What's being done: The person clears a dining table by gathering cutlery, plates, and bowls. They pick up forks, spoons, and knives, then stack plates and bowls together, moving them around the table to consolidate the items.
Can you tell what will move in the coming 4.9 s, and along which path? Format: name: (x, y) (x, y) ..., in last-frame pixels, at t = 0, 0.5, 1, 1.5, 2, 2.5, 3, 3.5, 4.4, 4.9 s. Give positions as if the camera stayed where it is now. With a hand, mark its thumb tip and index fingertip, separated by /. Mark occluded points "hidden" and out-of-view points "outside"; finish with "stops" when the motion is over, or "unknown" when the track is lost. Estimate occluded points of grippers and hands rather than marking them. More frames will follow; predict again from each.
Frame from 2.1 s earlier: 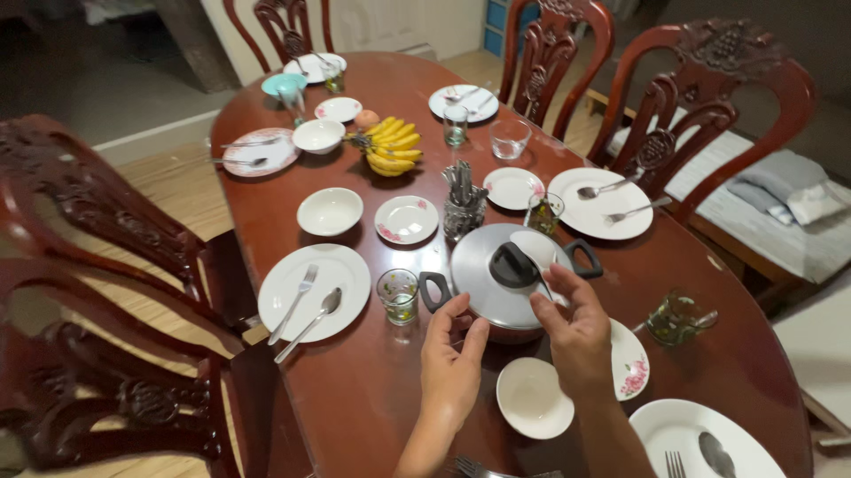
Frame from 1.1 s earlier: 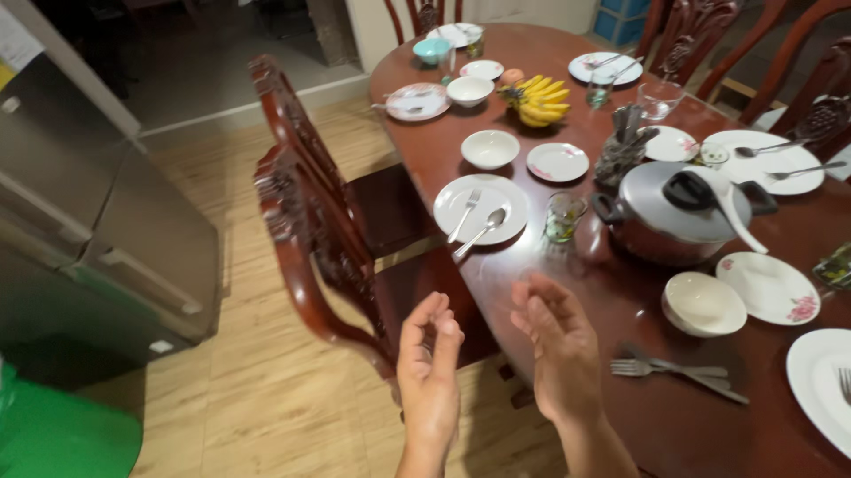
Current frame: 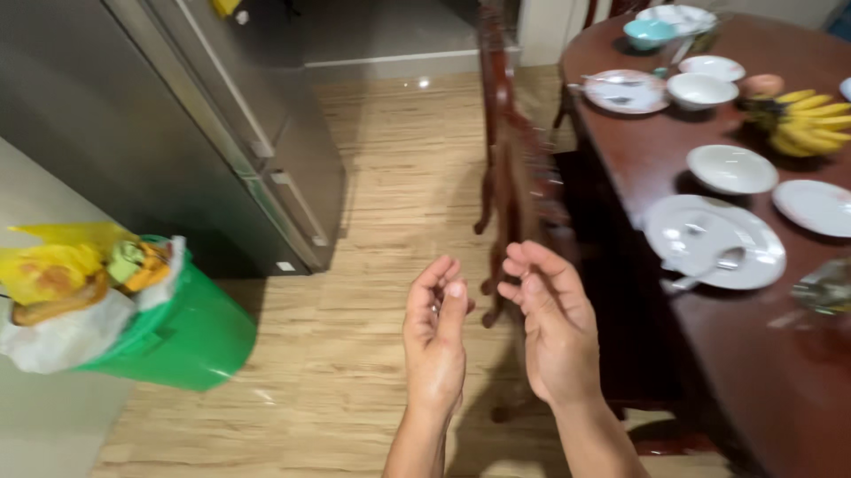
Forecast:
silver fork: (686, 12) (686, 12) (686, 12) (686, 12) (686, 12) (686, 12) (686, 12) (686, 12) (686, 12) (691, 38)
silver spoon: (657, 12) (657, 12) (657, 12) (657, 12) (657, 12) (657, 12) (657, 12) (657, 12) (657, 12) (655, 58)
left hand: (456, 285)/(450, 259) (380, 128)/(383, 119) (372, 36)/(374, 35) outside outside outside outside outside outside (673, 38)/(686, 40)
right hand: (532, 279)/(527, 250) (453, 126)/(454, 114) (428, 33)/(429, 28) outside outside outside outside outside outside/(663, 9) (655, 50)/(655, 62)

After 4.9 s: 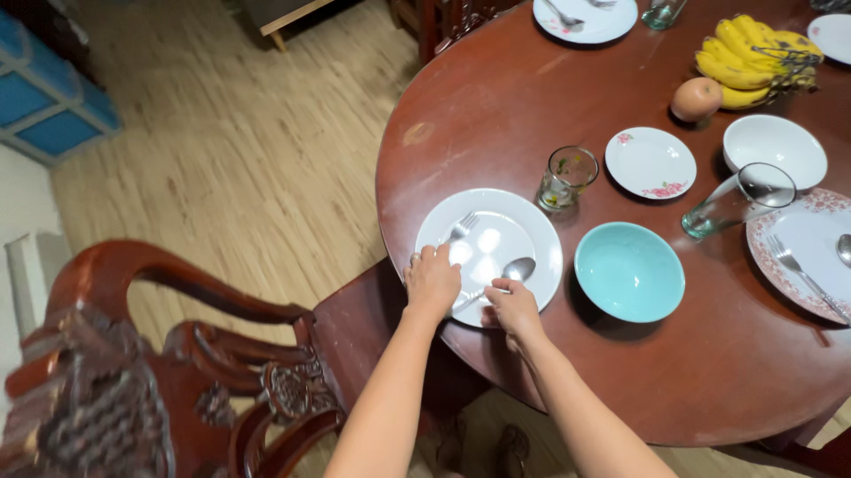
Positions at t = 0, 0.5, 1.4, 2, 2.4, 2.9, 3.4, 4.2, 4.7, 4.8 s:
silver fork: (452, 239) (461, 243) (472, 267) (575, 264) (737, 296) outside hidden hidden hidden hidden
silver spoon: (495, 284) (502, 278) (485, 281) (622, 273) (838, 313) outside outside outside outside outside
silver fork: (806, 278) (806, 278) (806, 278) (806, 278) (806, 278) (806, 278) (806, 278) (832, 285) outside outside
silver spoon: (846, 252) (846, 252) (846, 252) (846, 252) (846, 252) (846, 252) (846, 252) (846, 252) (849, 286) outside
left hand: (457, 268)/(446, 248) (449, 264)/(450, 255) (476, 282)/(473, 278) (575, 262)/(578, 265) (738, 300)/(730, 309) outside (850, 310)/(834, 309) (812, 292)/(779, 290) (824, 278)/(815, 282) outside/(847, 273)
right hand: (488, 290)/(491, 284) (477, 282)/(491, 275) (486, 291)/(495, 274) (617, 277)/(612, 266) (830, 312)/(809, 309) outside outside/(842, 298) outside (849, 297)/outside outside

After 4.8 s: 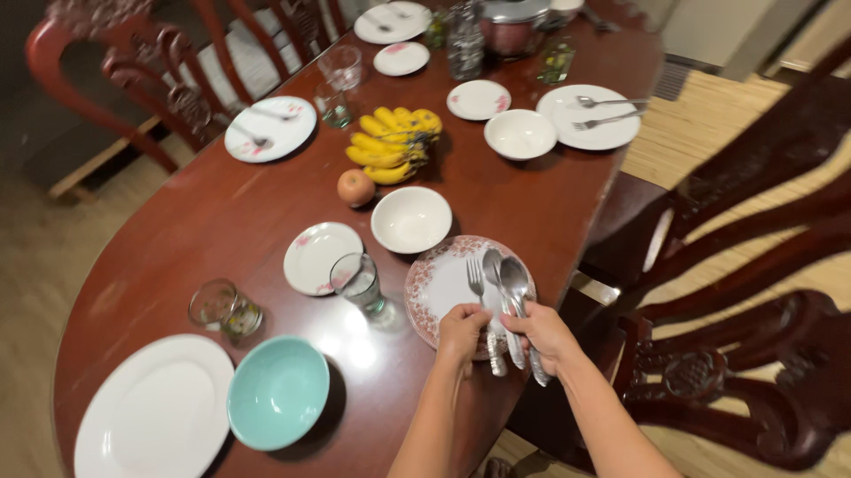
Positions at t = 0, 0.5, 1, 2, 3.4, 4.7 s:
silver spoon: (523, 311) (603, 316) outside outside (630, 1) (547, 113)
silver fork: (483, 309) (568, 301) hidden hidden hidden hidden
silver spoon: (504, 304) (581, 301) hidden hidden hidden hidden
silver fork: (606, 119) (606, 119) (606, 119) (606, 119) (584, 109) (535, 142)
silver spoon: (609, 101) (609, 101) (609, 101) (609, 101) (609, 101) (539, 125)
left hand: (489, 313)/(485, 313) (567, 310)/(560, 304) outside outside (563, 65)/(557, 87) (549, 119)/(541, 128)
right hand: (500, 316)/(506, 320) (574, 331)/(566, 312) outside outside (638, 10)/(628, 12) (555, 120)/(544, 126)

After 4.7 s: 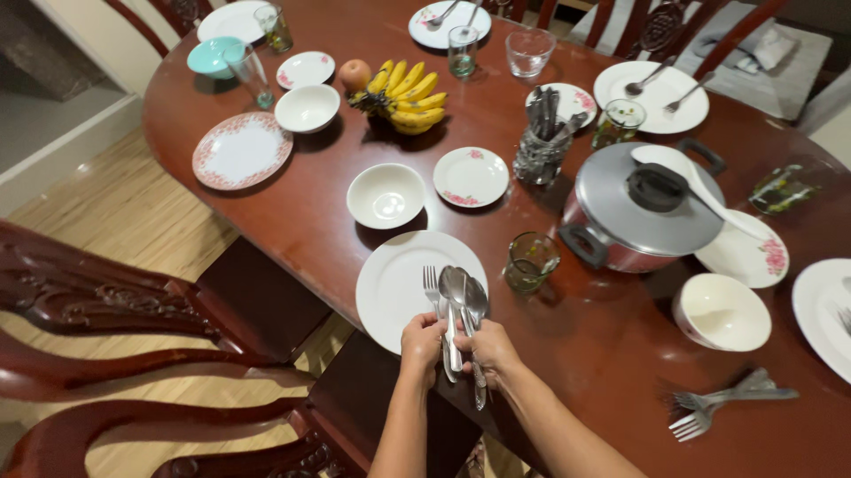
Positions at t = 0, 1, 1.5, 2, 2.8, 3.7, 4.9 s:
silver spoon: (473, 332) (732, 353) outside outside outside (845, 374) outside
silver fork: (437, 316) (677, 329) hidden hidden hidden hidden hidden
left hand: (444, 320)/(442, 315) (716, 348)/(714, 335) outside outside (679, 385)/(679, 388) (751, 374)/(752, 391) (659, 387)/(652, 386)
right hand: (454, 337)/(453, 325) (709, 376)/(709, 334) outside outside outside (837, 378)/(805, 370) outside/(835, 356)

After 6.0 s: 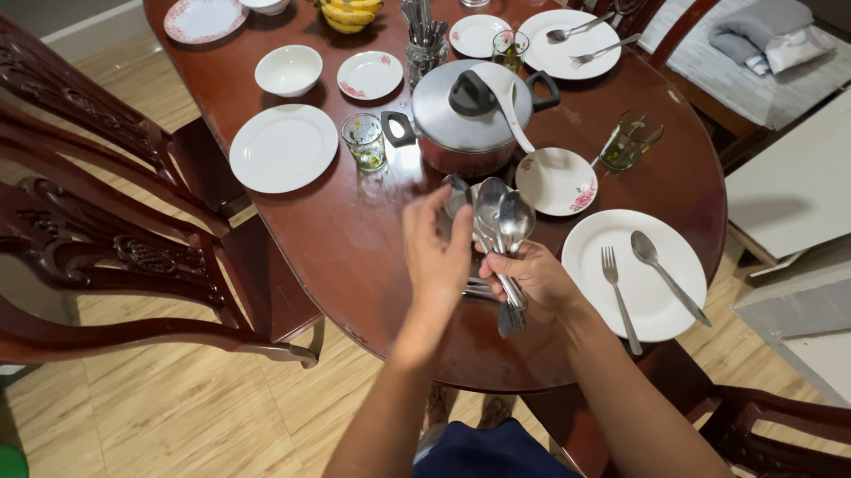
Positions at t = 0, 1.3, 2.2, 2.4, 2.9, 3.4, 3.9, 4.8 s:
silver spoon: (504, 252) (593, 264) (709, 262) (715, 264) (682, 246) (673, 255) (641, 251) (536, 294)
silver fork: (620, 297) hidden (626, 295) (624, 297) (492, 292) (482, 303) (482, 286) (482, 286)
silver spoon: (668, 276) (668, 276) (668, 276) (668, 276) (652, 258) (650, 265) (614, 256) hidden
left hand: (465, 215)/(445, 194) (408, 273)/(409, 274) (628, 296)/(604, 299) (620, 294)/(604, 294) (483, 282)/(481, 295) (475, 291)/(472, 307) (583, 257)/(570, 249) (534, 282)/(550, 295)
right hand: (491, 256)/(479, 249) (575, 277)/(570, 274) (664, 278)/(663, 292) (667, 284)/(667, 296) (652, 277)/(664, 273) (650, 283)/(658, 277) (597, 264)/(601, 265) (533, 331)/(530, 304)

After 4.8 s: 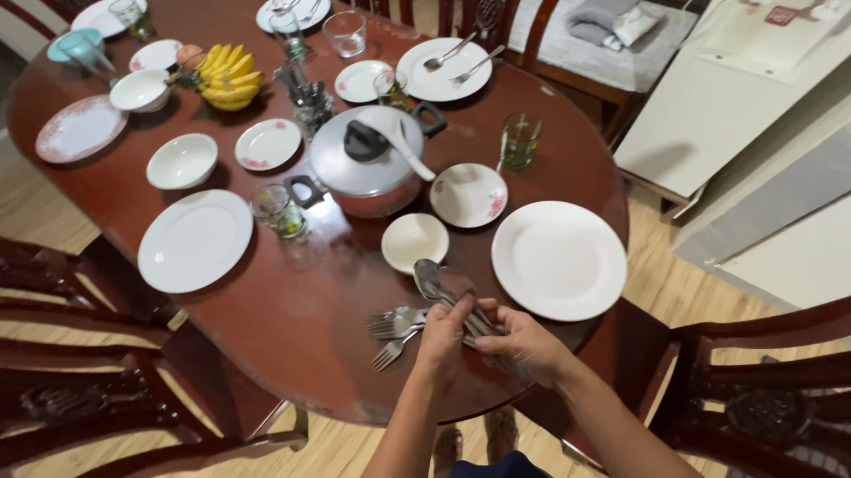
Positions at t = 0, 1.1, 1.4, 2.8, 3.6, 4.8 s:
silver spoon: (465, 312) (417, 355) (419, 356) (441, 337) stops
left hand: (470, 297)/(489, 304) (355, 347)/(357, 332) (363, 341)/(364, 325) outside outside outside/(552, 5)
right hand: (483, 343)/(475, 318) (445, 363)/(427, 349) (441, 363)/(424, 349) outside outside outside

